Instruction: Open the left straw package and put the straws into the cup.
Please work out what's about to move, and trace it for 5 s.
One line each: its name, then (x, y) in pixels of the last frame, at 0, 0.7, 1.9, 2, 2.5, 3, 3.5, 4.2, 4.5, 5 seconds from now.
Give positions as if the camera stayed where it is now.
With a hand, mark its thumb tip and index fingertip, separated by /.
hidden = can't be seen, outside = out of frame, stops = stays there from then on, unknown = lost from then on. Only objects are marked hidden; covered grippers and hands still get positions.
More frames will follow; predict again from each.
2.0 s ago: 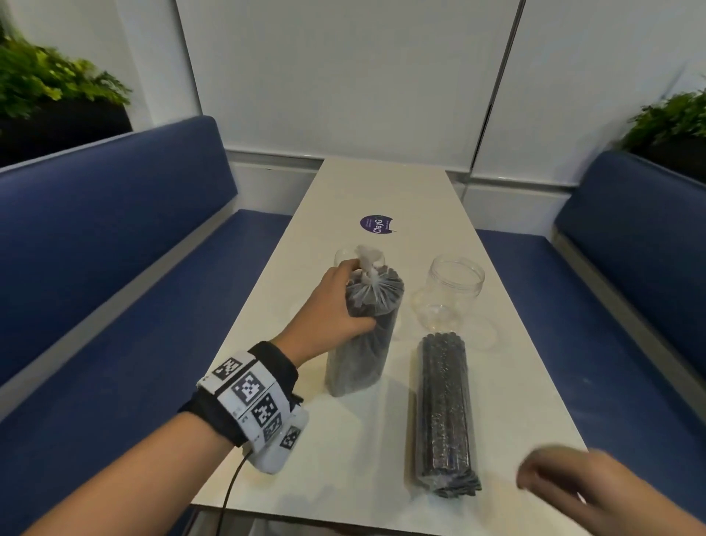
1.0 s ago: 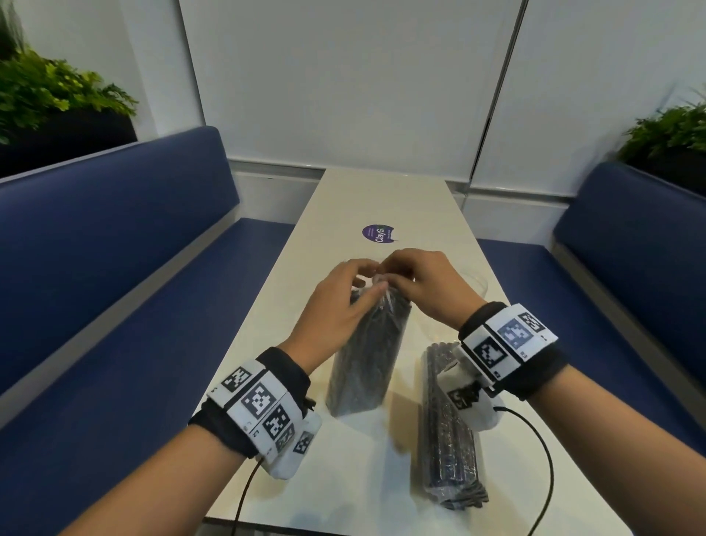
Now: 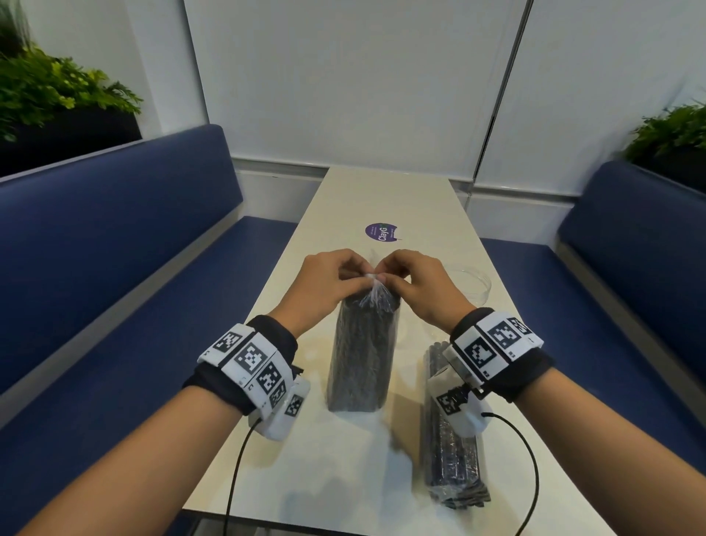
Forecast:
bundle of thin black straws: (364, 349) (368, 348) (370, 349) (373, 351) (365, 334) (367, 341) (368, 338) (368, 333) (372, 311) (390, 258)
clear plastic straw bag: (364, 345) (368, 344) (368, 346) (371, 347) (366, 323) (367, 333) (369, 333) (367, 349) (371, 324) (395, 262)
left hand: (374, 277)/(372, 272) (382, 274)/(373, 257) (381, 270)/(377, 278) (378, 261)/(380, 266) (404, 241)/(410, 219) (387, 357)/(365, 308) (385, 350)/(371, 282) (384, 368)/(361, 321) (372, 305)/(347, 267) (366, 287)/(369, 261)
right hand: (377, 274)/(376, 273) (387, 270)/(384, 270) (387, 266)/(384, 265) (394, 264)/(391, 261) (359, 322)/(371, 269) (348, 349)/(363, 300) (353, 337)/(362, 298) (348, 353)/(372, 331) (359, 298)/(396, 276) unknown

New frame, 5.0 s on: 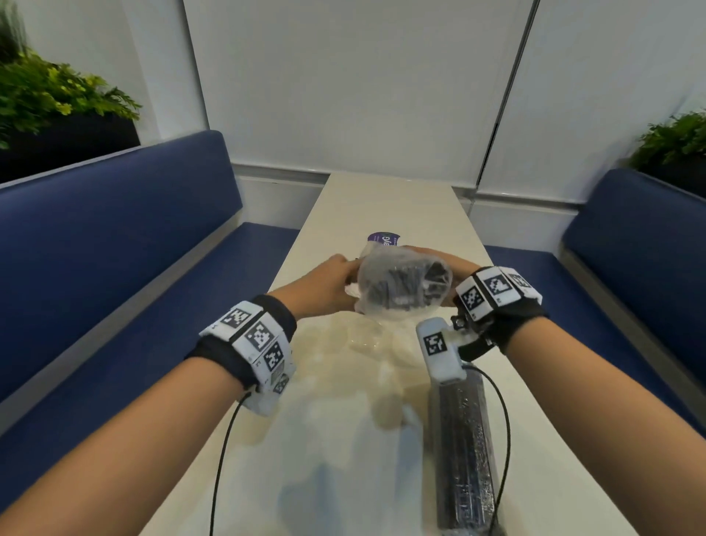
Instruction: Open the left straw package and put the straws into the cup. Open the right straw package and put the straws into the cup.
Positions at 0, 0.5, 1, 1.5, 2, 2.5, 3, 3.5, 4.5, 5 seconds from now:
bundle of thin black straws: (399, 281) (389, 234) (376, 219) (377, 222) (377, 252) (374, 290) stops
clear plastic straw bag: (403, 281) (389, 234) (375, 211) (376, 211) (377, 230) (377, 242) (363, 127) (340, 262) (358, 444) (358, 444)
left hand: (371, 308)/(375, 280) (396, 284)/(393, 254) (400, 246)/(385, 225) (401, 246)/(379, 222) (401, 262)/(362, 221) (381, 204)/(379, 202) (321, 80)/(293, 48) (303, 256)/(337, 284) (359, 360)/(334, 313) (378, 309)/(354, 251)

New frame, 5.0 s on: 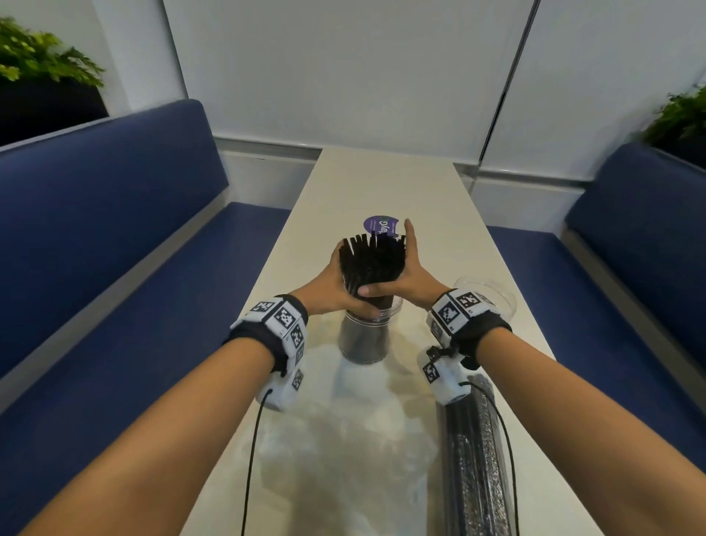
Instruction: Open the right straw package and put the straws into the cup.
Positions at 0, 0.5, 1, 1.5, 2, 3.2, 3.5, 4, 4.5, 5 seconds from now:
bundle of thin black straws: (370, 293) (375, 267) (376, 299) (391, 314) (424, 355) stops
bundle of thick black straws: (474, 459) (474, 459) (474, 459) (474, 459) (473, 398) (464, 393) (460, 395) (460, 394) (466, 398) (472, 399)
clear plastic straw bag: (474, 461) (474, 461) (474, 461) (474, 461) (473, 394) (464, 390) (460, 392) (461, 390) (467, 391) (473, 392)
left hand: (378, 316)/(349, 246) (391, 272)/(364, 223) (354, 296)/(285, 236) (402, 285)/(376, 231) (479, 303)/(482, 286) (475, 304)/(461, 300) (469, 317)/(461, 306) (472, 323)/(461, 321) (476, 281)/(483, 279) (488, 368)/(435, 267)
right hand: (364, 294)/(410, 226) (359, 256)/(379, 212) (422, 269)/(437, 254) (444, 374)/(464, 349) (469, 366)/(499, 301) (486, 304)/(477, 311) (476, 307)/(474, 313) (463, 299)/(456, 297) (476, 302)/(456, 295) (472, 305)/(479, 297)

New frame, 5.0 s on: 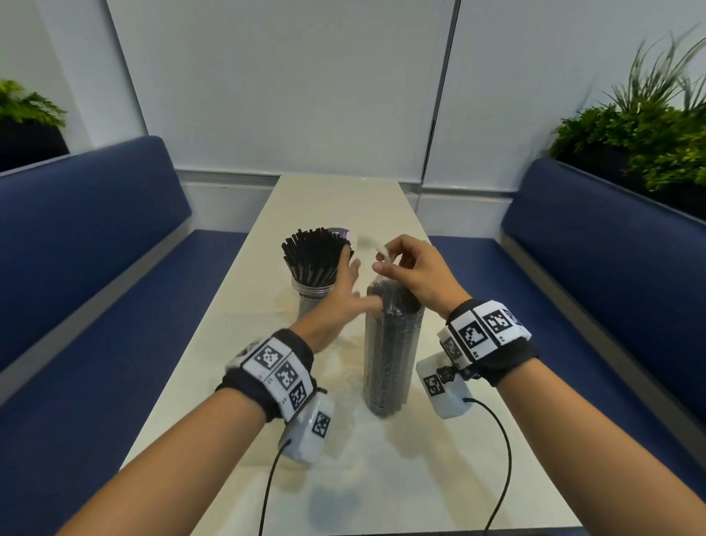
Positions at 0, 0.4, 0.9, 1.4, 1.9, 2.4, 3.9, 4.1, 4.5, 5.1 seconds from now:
bundle of thick black straws: (392, 345) (391, 336) (380, 337) (375, 336) (374, 337) (374, 335) (420, 211) (423, 219) (412, 253) (408, 281)
clear plastic straw bag: (392, 339) (394, 326) (382, 327) (375, 334) (374, 340) (372, 356) (423, 200) (425, 209) (414, 240) (410, 259)
left hand: (387, 306)/(351, 243) (416, 343)/(386, 286) (406, 333)/(370, 281) (391, 332)/(365, 274) (396, 357)/(371, 308) (396, 352)/(369, 303) (431, 225)/(409, 200) (434, 233)/(411, 210) (433, 237)/(400, 204) (403, 215)/(400, 216)
right hand: (373, 263)/(380, 259) (379, 241)/(411, 251) (366, 323)/(389, 281) (370, 325)/(391, 271) (362, 368)/(369, 316) (354, 359)/(377, 312) (447, 190)/(424, 198) (456, 186)/(429, 200) (423, 207)/(418, 213) (407, 232)/(419, 211)

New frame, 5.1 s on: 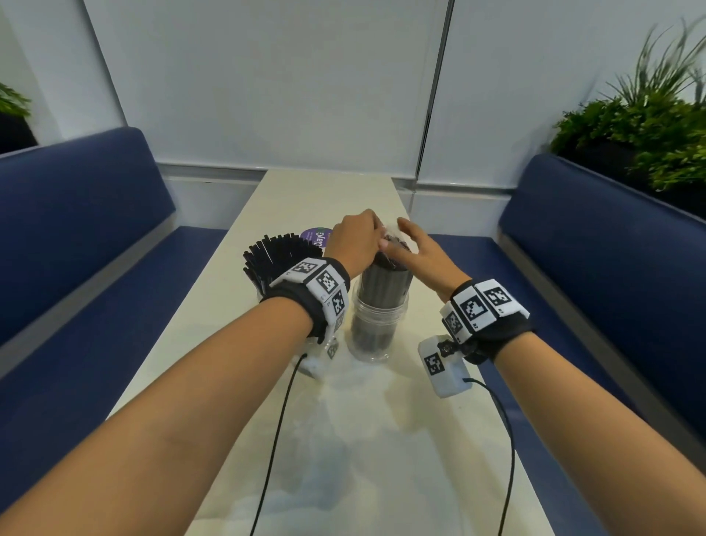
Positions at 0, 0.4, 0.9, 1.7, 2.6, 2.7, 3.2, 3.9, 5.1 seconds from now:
bundle of thick black straws: (382, 298) (382, 298) (387, 296) (383, 299) (385, 296) (383, 295) (379, 299) (371, 300) (369, 307)
clear plastic straw bag: (385, 274) (389, 274) (389, 267) (389, 255) (385, 251) (383, 250) (380, 259) (376, 257) (374, 252)
left hand: (379, 222)/(377, 222) (382, 223)/(383, 225) (406, 253)/(390, 239) (389, 208)/(383, 215) (349, 224)/(360, 176) (346, 221)/(366, 174) (366, 233)/(362, 235) (381, 218)/(386, 211) (380, 222)/(367, 200)
right hand: (382, 242)/(399, 217) (391, 249)/(399, 248) (389, 229)/(382, 217) (391, 242)/(393, 245) (377, 242)/(389, 247) (379, 236)/(389, 242) (372, 242)/(384, 218) (362, 255)/(370, 253) (377, 251)/(378, 257)

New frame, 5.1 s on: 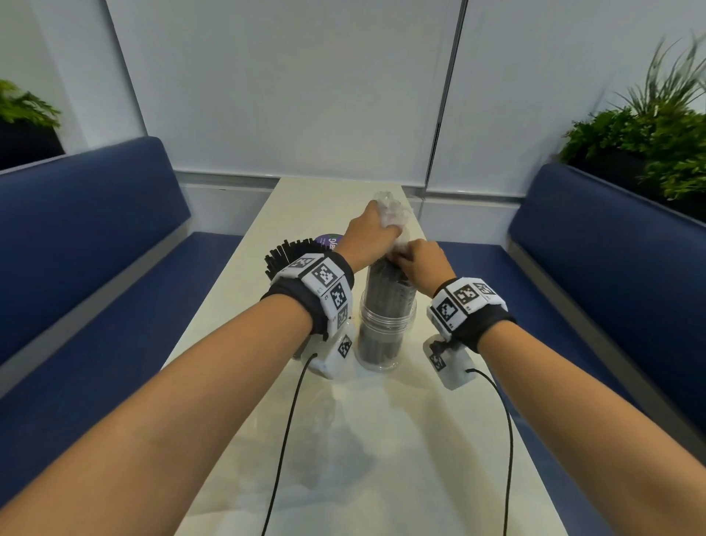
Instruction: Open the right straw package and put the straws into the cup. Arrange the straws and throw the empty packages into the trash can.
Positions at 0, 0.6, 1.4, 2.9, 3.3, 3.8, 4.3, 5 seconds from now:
clear plastic straw bag: (390, 256) (390, 254) (391, 256) (389, 247) (391, 221) (384, 205) (294, 312) (314, 472)
left hand: (398, 229)/(385, 207) (397, 226)/(379, 208) (393, 241)/(386, 221) (401, 243)/(390, 229) (388, 199)/(390, 195) (367, 178)/(363, 196) (272, 274)/(283, 263) (319, 358)/(304, 323)
right hand: (393, 256)/(394, 262) (392, 260)/(392, 257) (377, 264)/(385, 254) (401, 250)/(395, 254) (371, 254)/(377, 244) (423, 193)/(409, 181) (319, 303)/(319, 291) (381, 306)/(425, 268)

